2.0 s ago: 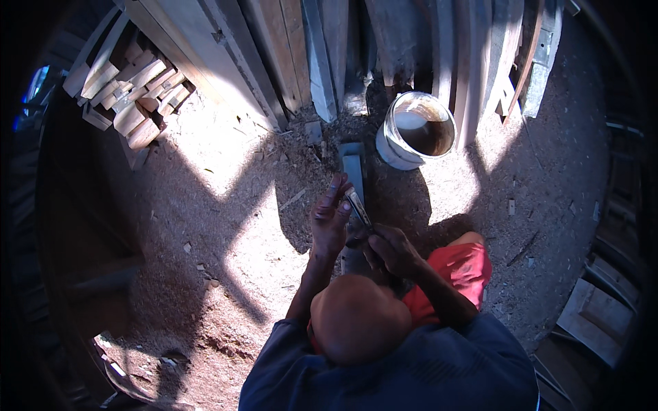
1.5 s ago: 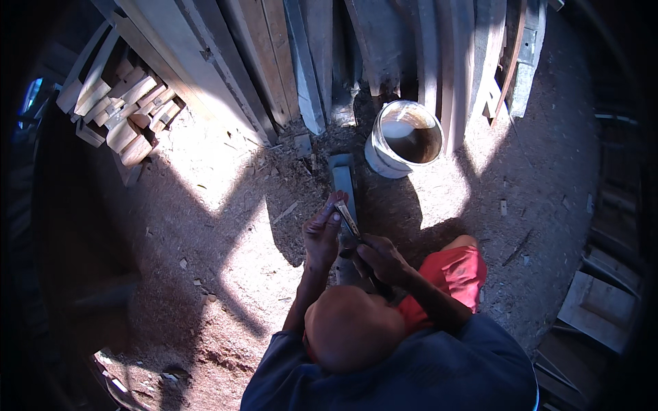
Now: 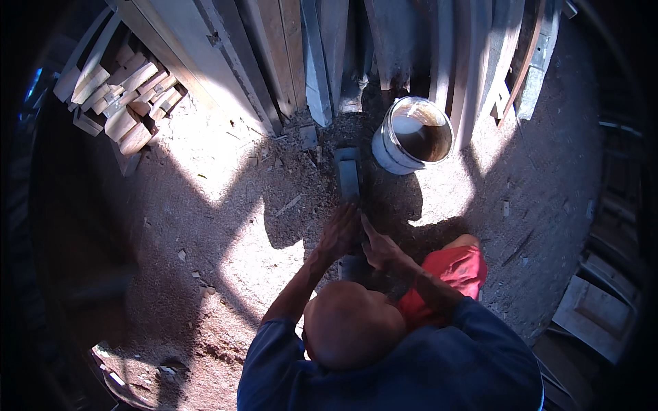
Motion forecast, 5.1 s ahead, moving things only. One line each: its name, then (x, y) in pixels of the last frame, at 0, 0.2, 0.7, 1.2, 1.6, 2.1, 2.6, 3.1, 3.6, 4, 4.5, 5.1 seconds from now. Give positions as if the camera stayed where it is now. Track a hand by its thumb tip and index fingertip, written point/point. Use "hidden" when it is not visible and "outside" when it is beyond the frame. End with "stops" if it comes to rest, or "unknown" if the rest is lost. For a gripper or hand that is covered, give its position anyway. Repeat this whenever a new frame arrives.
steel chisel with dark handle: (363, 234) (359, 214) (362, 201) (361, 199) (365, 239) (366, 240) (363, 228) (366, 235) (364, 233) (367, 246) (368, 249) (366, 234)
left hand: (356, 229)/(357, 207) (358, 215)/(358, 194) (359, 206)/(360, 187) (356, 199)/(358, 181) (361, 222)/(364, 202) (361, 228)/(364, 209) (357, 214)/(360, 198) (361, 222)/(363, 203) (361, 220)/(363, 204) (362, 229)/(364, 209) (364, 232)/(363, 214) (360, 226)/(362, 208)
right hand: (365, 242)/(365, 212) (361, 228)/(365, 198) (362, 227)/(365, 192) (360, 223)/(363, 188) (365, 261)/(369, 225) (365, 262)/(369, 226) (361, 247)/(363, 211) (366, 259)/(369, 222) (364, 253)/(368, 217) (370, 260)/(369, 226) (367, 263)/(369, 228) (365, 250)/(368, 218)

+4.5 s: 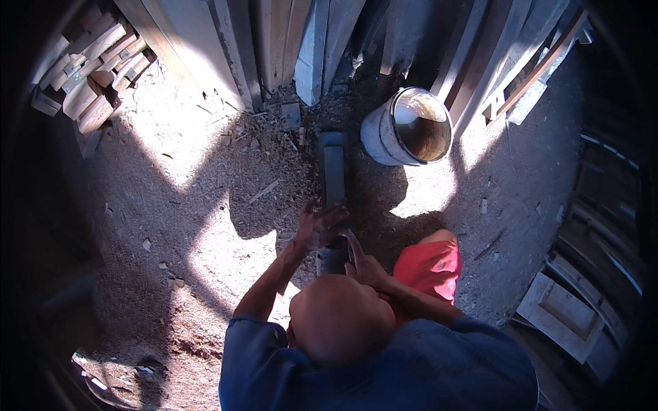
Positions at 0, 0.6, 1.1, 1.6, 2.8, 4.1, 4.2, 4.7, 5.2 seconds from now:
steel chisel with dark handle: (347, 241) (346, 226) (347, 233) (346, 234) (340, 176) (365, 154) (350, 186) (347, 209) (350, 206)
left hand: (343, 223)/(343, 204) (339, 216)/(342, 197) (340, 214)/(342, 196) (339, 215)/(341, 198) (336, 171)/(333, 152) (321, 144)/(308, 130) (332, 175)/(325, 166) (331, 193)/(336, 192) (314, 176)/(312, 170)
right hand: (347, 257)/(350, 220) (345, 243)/(349, 209) (346, 244)/(349, 209) (346, 251)/(348, 219) (338, 203)/(339, 174) (363, 189)/(371, 157) (358, 208)/(366, 182) (352, 225)/(350, 188) (353, 216)/(349, 186)

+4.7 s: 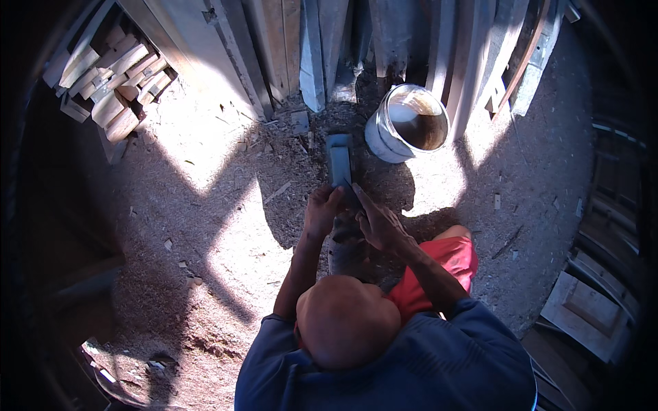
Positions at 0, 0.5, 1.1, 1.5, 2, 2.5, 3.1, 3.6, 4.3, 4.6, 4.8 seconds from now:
steel chisel with dark handle: (358, 204) (361, 202) (357, 192) (356, 206) (351, 215) (343, 218) (351, 220) (346, 220) stops
left hand: (342, 189)/(348, 189) (325, 174)/(325, 169) (354, 196)/(350, 167) (353, 209)/(348, 182) (351, 222)/(343, 192) (323, 200)/(316, 190) (312, 198)/(321, 190) (327, 199)/(324, 180) stops
right hand: (362, 219)/(359, 183) (365, 212)/(360, 184) (362, 200)/(358, 176) (361, 217)/(358, 204) (357, 223)/(349, 199) (348, 229)/(343, 196) (350, 229)/(346, 216) (346, 225)/(337, 225) (346, 227)/(341, 232) stops

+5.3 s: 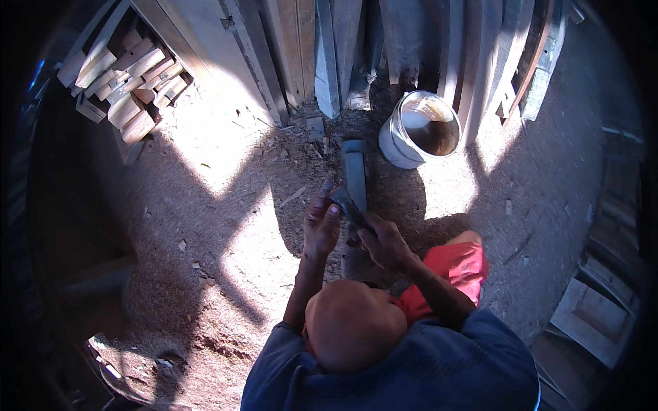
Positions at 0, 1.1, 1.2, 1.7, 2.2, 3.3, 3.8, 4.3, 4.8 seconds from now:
steel chisel with dark handle: (363, 224) (355, 236) (355, 235) (358, 233) (404, 222) (413, 208) (373, 220) (377, 217) (375, 222)
left hand: (335, 206)/(333, 185) (323, 222)/(320, 196) (325, 223)/(323, 195) (328, 218)/(327, 194) (402, 152)/(404, 126) (417, 145)/(417, 113) (332, 154)/(310, 138) (351, 191)/(351, 193) (342, 201)/(345, 181)
right hand: (361, 232)/(356, 224) (357, 245)/(351, 244) (357, 245)/(351, 246) (359, 243)/(354, 247) (403, 229)/(395, 220) (411, 217)/(413, 204) (375, 230)/(374, 222) (377, 224)/(372, 211) (377, 231)/(366, 226)

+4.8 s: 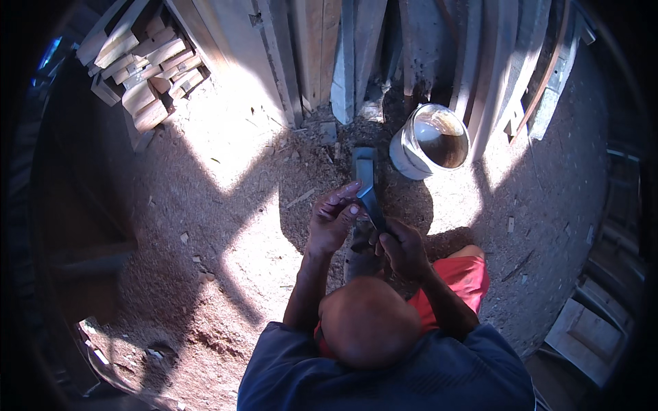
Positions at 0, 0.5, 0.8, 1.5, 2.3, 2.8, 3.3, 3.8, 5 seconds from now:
steel chisel with dark handle: (382, 228) (379, 229) (380, 231) (373, 205) (372, 195) (370, 185) (374, 186) (374, 186) (374, 252)
left hand: (351, 205)/(355, 185) (357, 210)/(354, 183) (365, 205)/(354, 175) (362, 201)/(364, 182) (368, 194)/(371, 176) (367, 184)/(369, 165) (368, 185)/(371, 165) (368, 187)/(371, 167) (369, 226)/(372, 211)
right hand: (383, 236)/(373, 231) (382, 239)/(370, 239) (384, 247)/(375, 223) (372, 219)/(373, 192) (373, 213)/(375, 180) (369, 201)/(373, 170) (370, 201)/(373, 171) (371, 202)/(373, 174) (372, 255)/(377, 224)

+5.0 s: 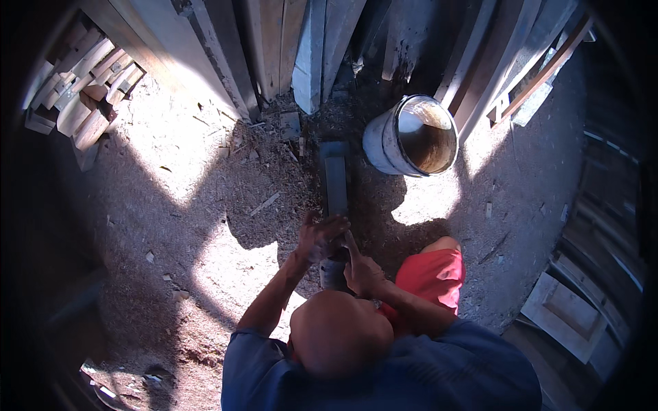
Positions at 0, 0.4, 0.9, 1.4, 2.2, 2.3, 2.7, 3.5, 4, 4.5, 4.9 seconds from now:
steel chisel with dark handle: (349, 252) (347, 232) (346, 239) (348, 246) (345, 187) (348, 226) (342, 194) (341, 200) (343, 196) (340, 190) (345, 228)
left hand: (341, 223)/(343, 208) (340, 218)/(343, 200) (340, 226)/(342, 208) (343, 232)/(346, 213) (340, 191)/(341, 168) (339, 220)/(341, 199) (338, 195)/(340, 175) (337, 193)/(338, 175) (335, 188)/(339, 172) (335, 182)/(337, 165) (336, 218)/(342, 202)
right hand: (347, 256)/(350, 222) (347, 242)/(348, 204) (347, 249)/(349, 212) (346, 250)/(349, 211) (345, 205)/(342, 171) (345, 236)/(345, 200) (342, 218)/(344, 180) (341, 216)/(342, 182) (341, 214)/(342, 176) (341, 205)/(341, 170) (345, 242)/(347, 204)

